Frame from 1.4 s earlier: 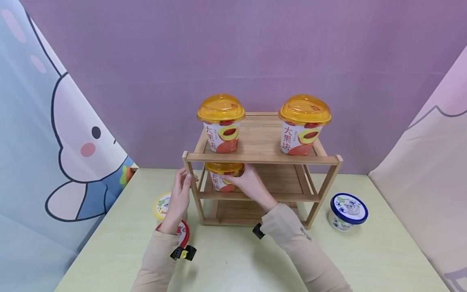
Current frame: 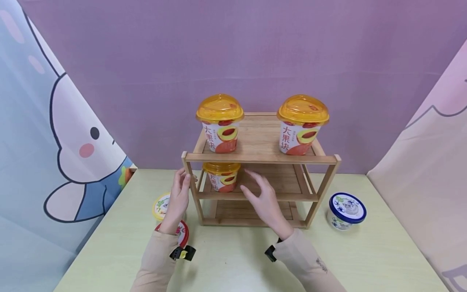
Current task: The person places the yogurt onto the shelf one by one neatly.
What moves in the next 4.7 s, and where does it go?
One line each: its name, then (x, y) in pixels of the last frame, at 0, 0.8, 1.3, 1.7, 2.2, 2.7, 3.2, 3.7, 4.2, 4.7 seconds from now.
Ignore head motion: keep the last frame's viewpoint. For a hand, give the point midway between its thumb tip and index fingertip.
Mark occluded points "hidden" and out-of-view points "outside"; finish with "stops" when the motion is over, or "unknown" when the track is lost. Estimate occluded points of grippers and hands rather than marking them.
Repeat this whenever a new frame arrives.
right hand: (242, 178) (288, 201) (320, 210) (337, 212) (346, 211) (342, 211) (342, 215) (338, 215) (337, 214) (342, 216)

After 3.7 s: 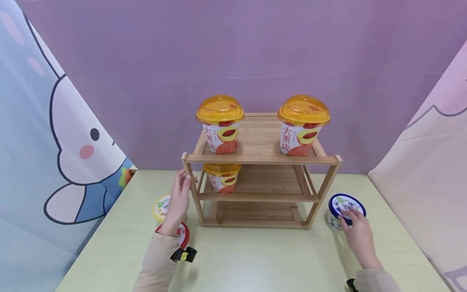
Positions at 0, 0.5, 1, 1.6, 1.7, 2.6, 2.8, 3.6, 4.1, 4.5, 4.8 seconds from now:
white yogurt tub with blue lid: (345, 213) (344, 213) (344, 213) (344, 213) (344, 213) (343, 213) (345, 212) (353, 207) (358, 206) (358, 207) (351, 208)
right hand: (339, 216) (338, 215) (343, 217) (346, 214) (345, 214) (344, 213) (346, 211) (355, 208) (360, 207) (361, 208) (355, 210)

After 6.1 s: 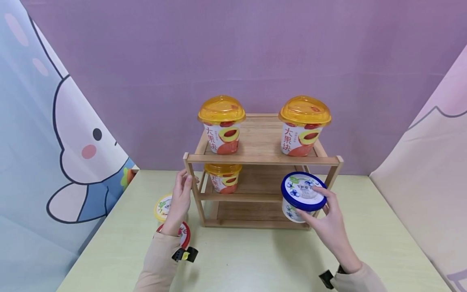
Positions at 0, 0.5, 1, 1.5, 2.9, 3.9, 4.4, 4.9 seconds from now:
white yogurt tub with blue lid: (302, 197) (294, 187) (290, 181) (287, 177) stops
right hand: (306, 200) (296, 187) (291, 178) (290, 172) (291, 173) (327, 190) (343, 181) (333, 175)

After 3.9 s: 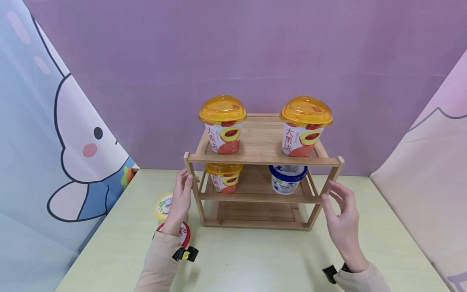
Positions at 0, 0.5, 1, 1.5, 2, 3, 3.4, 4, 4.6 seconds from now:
left hand: (190, 173) (190, 173) (190, 173) (190, 172) (190, 173) (179, 211) (177, 233) (177, 248) (178, 247)
right hand: (328, 191) (343, 182) (334, 176) stops

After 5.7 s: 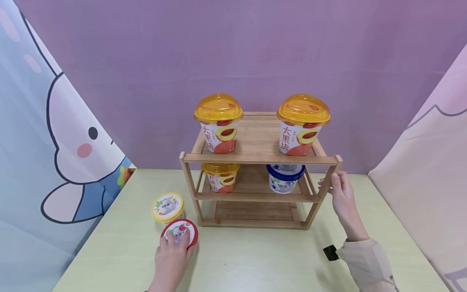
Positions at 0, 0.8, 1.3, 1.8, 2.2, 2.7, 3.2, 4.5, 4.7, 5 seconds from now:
white yogurt tub with red lid: (180, 239) (183, 240) (183, 240) (185, 241) (197, 239) (222, 237) (247, 234) (277, 218) (278, 217) (279, 214)
left hand: (190, 239) (188, 236) (188, 239) (190, 239) (203, 238) (228, 238) (252, 238) (280, 216) (283, 214) (285, 208)

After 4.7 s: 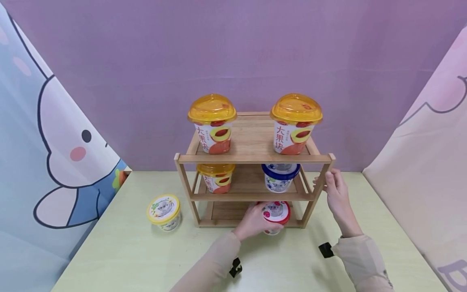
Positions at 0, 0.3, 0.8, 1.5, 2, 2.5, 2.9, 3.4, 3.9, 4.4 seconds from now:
white yogurt tub with red lid: (274, 216) (275, 213) (276, 209) stops
left hand: (279, 213) (281, 207) (280, 202) (279, 200) (279, 201) (279, 203) (270, 211) (260, 220) (229, 220) (194, 214)

